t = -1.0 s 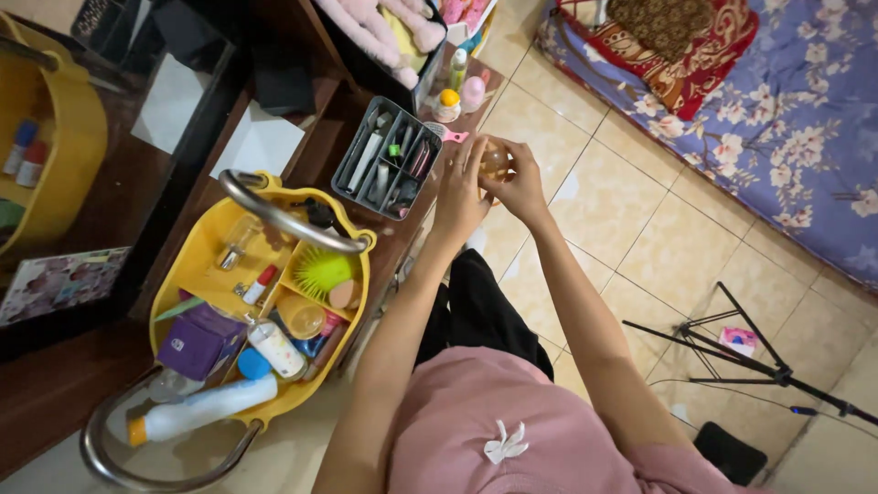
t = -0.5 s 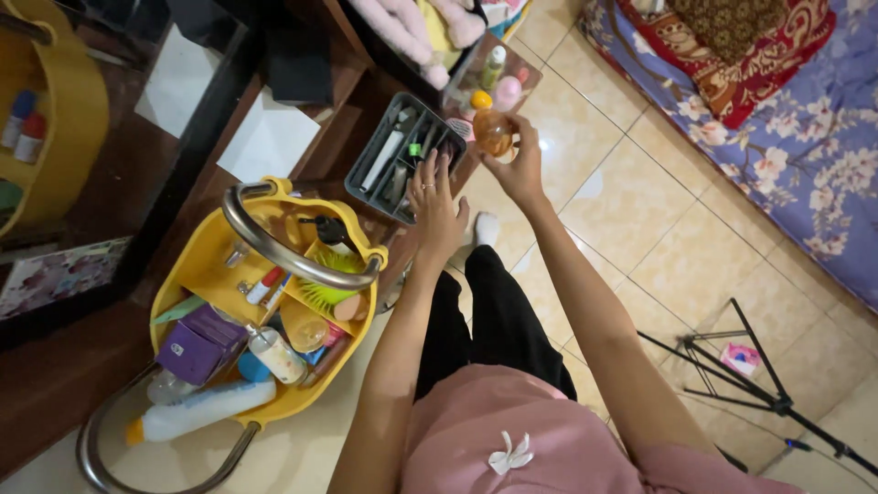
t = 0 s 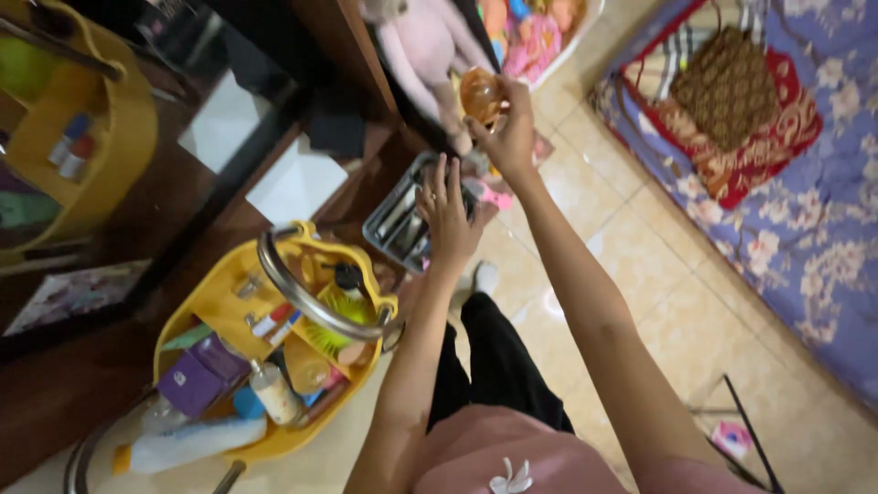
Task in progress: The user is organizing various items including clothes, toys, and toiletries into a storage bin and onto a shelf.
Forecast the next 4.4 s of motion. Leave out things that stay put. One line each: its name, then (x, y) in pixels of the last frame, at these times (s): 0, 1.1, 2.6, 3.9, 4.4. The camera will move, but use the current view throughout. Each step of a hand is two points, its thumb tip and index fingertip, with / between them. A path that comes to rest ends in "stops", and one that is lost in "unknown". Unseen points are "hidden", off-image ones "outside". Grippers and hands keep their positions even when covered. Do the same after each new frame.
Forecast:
amber round-capped bottle: (481, 96) (469, 87) (398, 166) stops
clear perfume bottle with silver cap: (252, 284) (252, 284) (249, 277) (236, 333) (238, 313)
left hand: (490, 204)/(453, 160) (482, 174)/(461, 125) (196, 348)/(181, 324) (210, 390)/(168, 376) (204, 370)/(174, 355)
right hand: (467, 118)/(496, 77) (463, 111)/(490, 62) (248, 281)/(242, 280) (250, 352)/(222, 333) (236, 335)/(212, 318)

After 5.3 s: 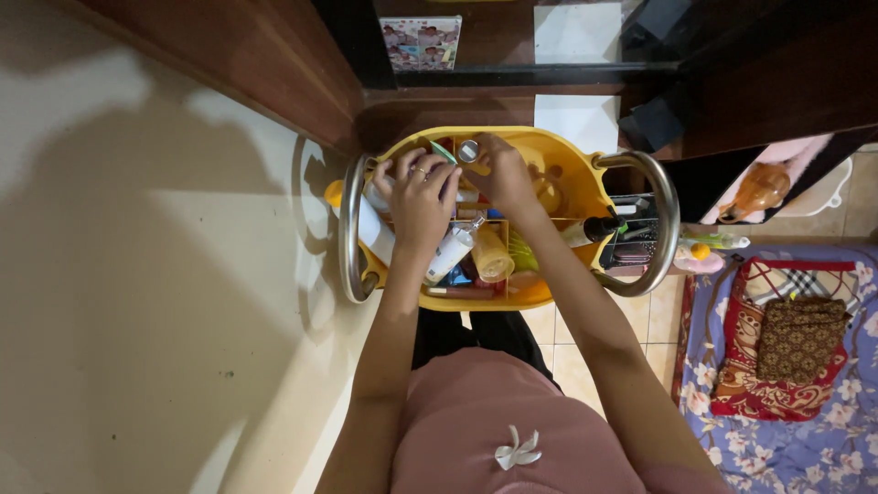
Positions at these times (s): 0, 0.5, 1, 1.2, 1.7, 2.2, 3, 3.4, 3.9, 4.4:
small bottle with red cap: (466, 196) (476, 189) (499, 175) (512, 167) (496, 149) (487, 152) stops
left hand: (458, 170)/(452, 171) (454, 170)/(458, 158) (463, 173)/(468, 160) (493, 177)/(496, 157) (460, 171)/(467, 147) (459, 185)/(463, 168) (452, 180)/(464, 159) (445, 196)/(447, 159) (441, 201)/(447, 167) (467, 198)/(476, 159)
right hand: (464, 171)/(474, 144) (491, 199)/(486, 187) (506, 182)/(510, 170) (516, 181)/(522, 163) (495, 156)/(498, 144) (482, 159)/(483, 144) (487, 161)/(493, 147) (462, 191)/(468, 183) (460, 190)/(457, 185) (483, 194)/(483, 185)

